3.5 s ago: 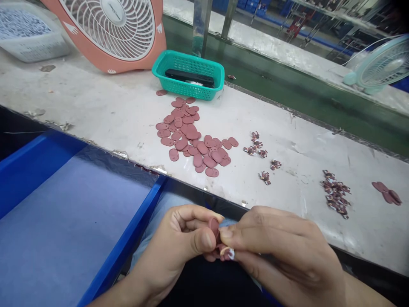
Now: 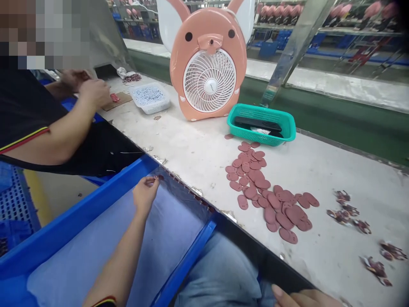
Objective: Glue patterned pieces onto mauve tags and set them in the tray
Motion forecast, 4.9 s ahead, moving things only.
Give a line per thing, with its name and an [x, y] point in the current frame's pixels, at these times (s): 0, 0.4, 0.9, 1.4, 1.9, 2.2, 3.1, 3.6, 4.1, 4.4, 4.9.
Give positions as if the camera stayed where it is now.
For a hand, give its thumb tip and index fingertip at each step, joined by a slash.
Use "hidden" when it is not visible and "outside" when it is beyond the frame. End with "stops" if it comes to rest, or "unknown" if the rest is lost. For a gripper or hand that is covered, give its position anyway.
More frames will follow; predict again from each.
mauve oval tag: [243, 202] [243, 202] [243, 202] [243, 202] [239, 197] [242, 199] outside [339, 293] outside outside outside
left hand: [158, 177]/[156, 179] [159, 169]/[154, 168] [160, 171]/[156, 169] [178, 185]/[174, 174] [238, 203]/[236, 194] [248, 201]/[241, 197] outside [351, 291]/[326, 265] outside/[343, 290] outside/[347, 293] outside/[348, 296]

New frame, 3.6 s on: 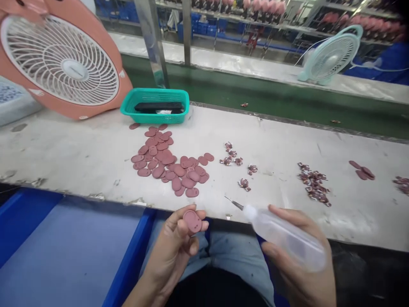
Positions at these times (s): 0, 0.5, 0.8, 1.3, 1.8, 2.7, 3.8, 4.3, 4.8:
clear glue bottle: [284, 238] [273, 270] [269, 269] [272, 272] [268, 269] [272, 260] [268, 144] stops
mauve oval tag: [192, 222] [196, 231] [196, 233] [196, 234] [195, 234] [195, 230] [183, 219] [168, 220] [152, 221]
small patterned piece: hidden hidden hidden hidden hidden hidden [198, 87] [201, 92] [184, 117]
left hand: [187, 218]/[193, 207] [192, 234]/[197, 217] [193, 235]/[198, 219] [192, 237]/[197, 220] [192, 237]/[197, 221] [194, 232]/[198, 217] [180, 216]/[184, 204] unknown
right hand: [263, 242]/[269, 212] [264, 300]/[252, 239] [257, 288]/[248, 236] [257, 293]/[250, 241] [254, 277]/[248, 240] [251, 273]/[250, 230] [235, 150]/[233, 150] [195, 92]/[199, 89] [194, 120]/[190, 122]

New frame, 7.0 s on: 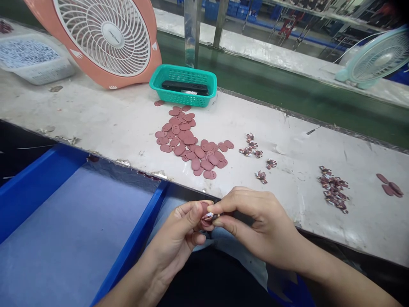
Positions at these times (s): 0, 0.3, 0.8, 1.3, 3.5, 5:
small patterned piece: [210, 217] [209, 219] [206, 219] [201, 219] hidden hidden
small patterned piece: hidden hidden hidden [227, 80] [227, 80] [257, 80]
left hand: [208, 203]/[211, 208] [207, 205]/[210, 208] [205, 204]/[208, 209] [199, 203]/[207, 206] [98, 167]/[93, 166] [151, 169]/[150, 152]
right hand: [217, 218]/[209, 214] [216, 218]/[208, 216] [215, 218]/[207, 215] [212, 228]/[202, 195] unknown

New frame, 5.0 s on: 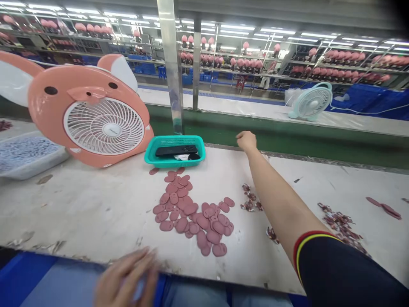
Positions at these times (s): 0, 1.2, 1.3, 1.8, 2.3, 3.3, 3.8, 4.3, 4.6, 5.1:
clear glue bottle: [287, 188] [287, 188] [287, 188] [304, 250] outside outside outside outside [336, 241] [307, 198]
small patterned piece: [238, 138] [244, 190] stops
mauve oval tag: [219, 250] [220, 288] [218, 285] [219, 300] outside outside outside outside outside outside
left hand: [156, 268]/[156, 250] [224, 301]/[213, 273] [224, 294]/[213, 268] [226, 304]/[215, 276] outside/[241, 299] outside/[244, 306] outside/[241, 306] outside/[243, 306] outside/[224, 292] outside/[216, 289]
right hand: [232, 140]/[236, 137] [285, 253]/[279, 233] [296, 200]/[301, 185] [295, 256]/[295, 227] outside outside outside outside [373, 243]/[314, 226] [307, 202]/[318, 186]

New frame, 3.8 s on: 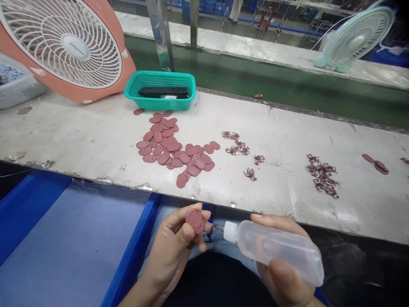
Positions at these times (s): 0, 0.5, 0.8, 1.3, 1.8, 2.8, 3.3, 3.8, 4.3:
clear glue bottle: [276, 248] [272, 242] [307, 168] [292, 140] stops
mauve oval tag: [196, 222] [197, 221] [190, 217] [184, 217] [189, 224] [193, 234] [194, 234] [193, 233] [188, 244]
small patterned piece: [259, 159] [259, 159] [259, 159] [259, 159] [266, 161] [203, 227] [200, 231] [198, 233] [197, 253]
left hand: [192, 222]/[198, 207] [195, 223]/[200, 208] [188, 217]/[187, 200] [183, 215]/[182, 199] [187, 220]/[189, 204] [193, 222]/[202, 229] [191, 221]/[200, 226] [192, 220]/[202, 227] [191, 237]/[201, 235]
right hand: [277, 263]/[262, 218] [264, 255]/[256, 221] [341, 163]/[286, 156] [292, 146]/[311, 131] [260, 163]/[260, 163] [205, 232]/[199, 225] [202, 236]/[196, 229] [200, 236]/[193, 229] [200, 257]/[193, 250]

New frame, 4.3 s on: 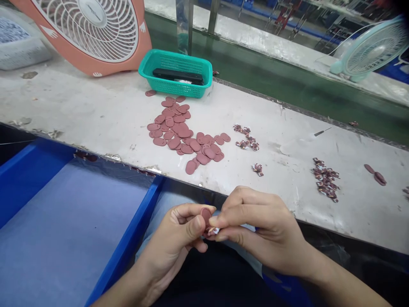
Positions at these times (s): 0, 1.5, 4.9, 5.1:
clear glue bottle: [305, 140] [305, 140] [275, 171] [230, 199]
mauve oval tag: [206, 221] [192, 215] hidden hidden
small patterned piece: [213, 231] [196, 218] hidden hidden
mauve oval tag: hidden hidden [189, 197] [207, 208]
left hand: [208, 215]/[213, 217] [182, 205]/[200, 200] [183, 193]/[193, 184] [206, 209]/[209, 196]
right hand: [216, 234]/[211, 227] [204, 220]/[193, 213] [247, 187]/[253, 174] [208, 217]/[216, 195]

